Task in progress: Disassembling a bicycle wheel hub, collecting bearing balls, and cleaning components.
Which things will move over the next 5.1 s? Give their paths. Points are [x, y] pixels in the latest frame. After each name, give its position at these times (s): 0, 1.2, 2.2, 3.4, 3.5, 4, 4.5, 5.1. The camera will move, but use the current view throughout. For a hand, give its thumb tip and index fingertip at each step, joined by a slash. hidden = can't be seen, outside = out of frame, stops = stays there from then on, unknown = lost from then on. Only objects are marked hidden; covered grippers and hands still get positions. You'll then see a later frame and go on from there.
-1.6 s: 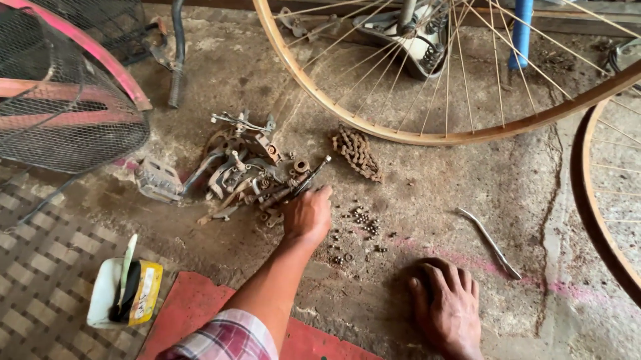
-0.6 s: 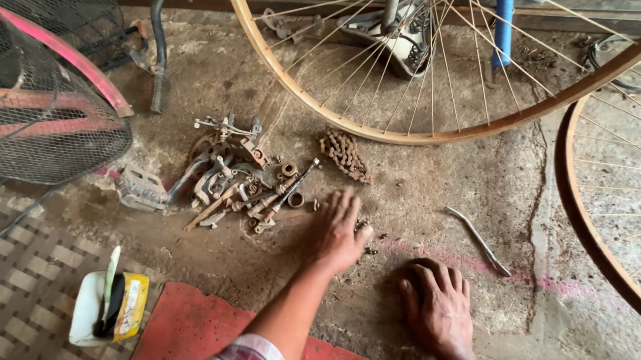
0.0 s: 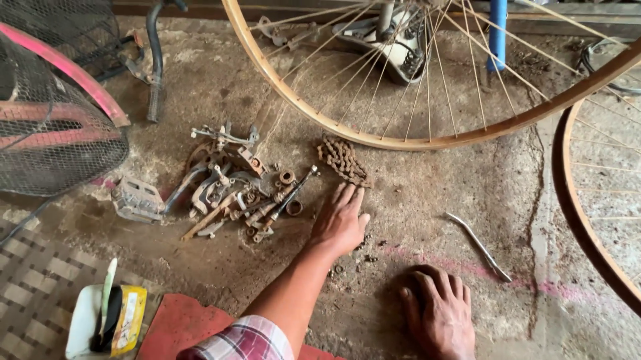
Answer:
pile of small bearing balls: [363, 248] [357, 247] [358, 249] [358, 256] [354, 265] hidden hidden [377, 280]
left hand: [366, 215]/[358, 185] [344, 263]/[319, 234] [350, 266]/[344, 267] [332, 286]/[329, 267] [330, 294]/[328, 273] [327, 299]/[326, 275] [335, 297]/[334, 268] [323, 267]/[329, 260]
right hand: [405, 290]/[413, 270] [406, 289]/[416, 270] [405, 290]/[415, 271] [387, 291]/[406, 250] [356, 284]/[376, 238] [350, 281]/[346, 265] [353, 290]/[353, 260] [397, 261]/[388, 252]

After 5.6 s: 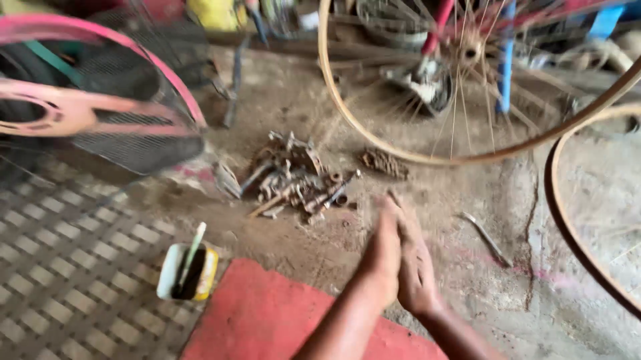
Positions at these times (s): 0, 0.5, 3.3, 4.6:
left hand: [372, 204]/[401, 206] [315, 179]/[366, 188] unknown
right hand: [409, 245]/[397, 202] [343, 290]/[323, 189] outside outside

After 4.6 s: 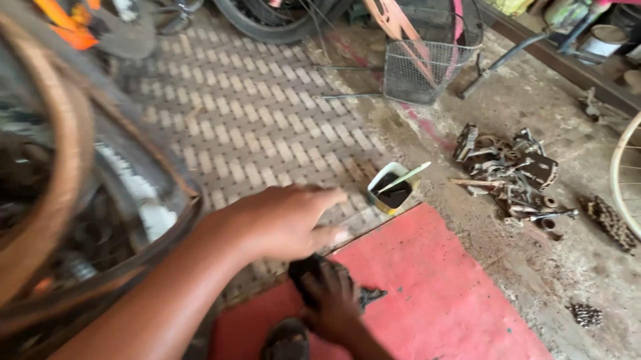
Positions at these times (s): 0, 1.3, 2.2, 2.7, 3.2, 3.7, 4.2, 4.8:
black cloth rag: [322, 280] [601, 306] [496, 355] outside outside outside outside [466, 268]
left hand: [342, 238]/[343, 199] [377, 355]/[397, 283] [405, 328]/[419, 277] [473, 262]/[490, 196] [561, 309]/[580, 250] [533, 325]/[561, 275] outside [433, 171]/[424, 139]
right hand: [304, 312]/[310, 274] [561, 320]/[577, 287] outside outside outside outside outside [469, 273]/[464, 246]

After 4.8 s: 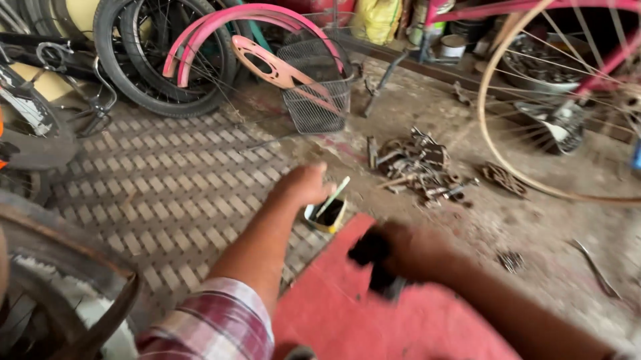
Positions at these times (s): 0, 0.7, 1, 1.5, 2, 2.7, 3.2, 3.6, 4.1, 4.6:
black cloth rag: [377, 260] [313, 289] [315, 302] [220, 259] [334, 204] [345, 244] [304, 269] [406, 206] [339, 203] [424, 222]
yellow and white plastic tub with toothbrush: [325, 213] [319, 216] [309, 201] [199, 200] [193, 210] [211, 212] [218, 211] [224, 224] [222, 260] [232, 251]
left hand: [334, 190]/[321, 166] [306, 217]/[299, 216] [288, 211]/[289, 208] [183, 218]/[185, 221] [175, 228]/[179, 230] [193, 226]/[194, 233] [199, 222]/[202, 224] [205, 238]/[208, 239] [200, 272]/[200, 277] [217, 231]/[199, 227]
right hand: [379, 263]/[371, 242] [321, 306]/[314, 304] [320, 316]/[312, 307] [239, 258]/[235, 246] [352, 224]/[350, 210] [368, 225]/[361, 221] [324, 273]/[327, 267] [410, 194]/[412, 187] [320, 228]/[322, 201] [424, 234]/[421, 208]

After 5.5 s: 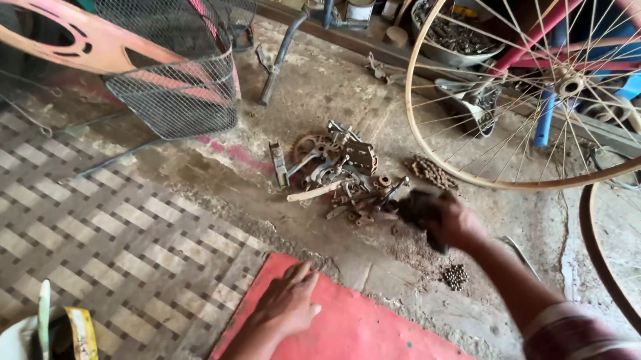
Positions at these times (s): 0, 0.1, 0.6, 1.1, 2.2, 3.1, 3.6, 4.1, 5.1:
pile of small bearing balls: [455, 276] [455, 276] [455, 276] [455, 276] [455, 276] [455, 276] [455, 276] [465, 266] hidden
black cloth rag: [424, 213] [414, 201] [307, 227] [395, 289] [532, 301] [565, 340] [576, 315] [553, 339] [553, 339]
red floor mat: [335, 322] [335, 322] [342, 327] [374, 349] outside [448, 334] stops
left hand: [317, 309]/[312, 273] [323, 302]/[324, 263] [324, 285]/[329, 277] [320, 320]/[331, 313] [323, 307]/[326, 289] outside/[324, 310] unknown
right hand: [420, 226]/[420, 202] [412, 215]/[413, 189] [314, 244]/[299, 224] [422, 309]/[408, 309] [555, 307]/[540, 289] outside/[569, 353] [585, 318]/[580, 297] [468, 279]/[475, 257] [465, 276]/[466, 270]

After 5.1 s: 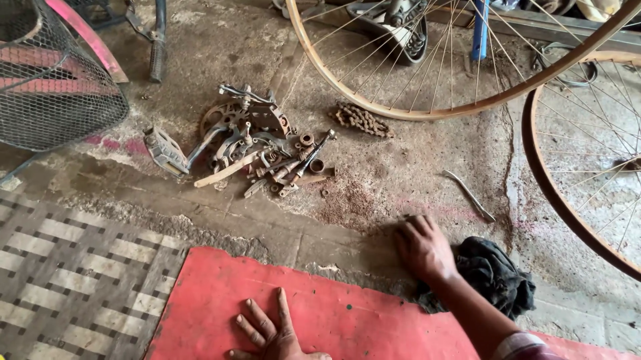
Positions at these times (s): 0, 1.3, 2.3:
black cloth rag: [486, 278] [486, 278] [313, 273]
left hand: outside/[232, 342] [323, 323]/[244, 305] outside/[222, 344]
right hand: [395, 234]/[396, 227] [431, 240]/[434, 236] [328, 289]/[319, 259]

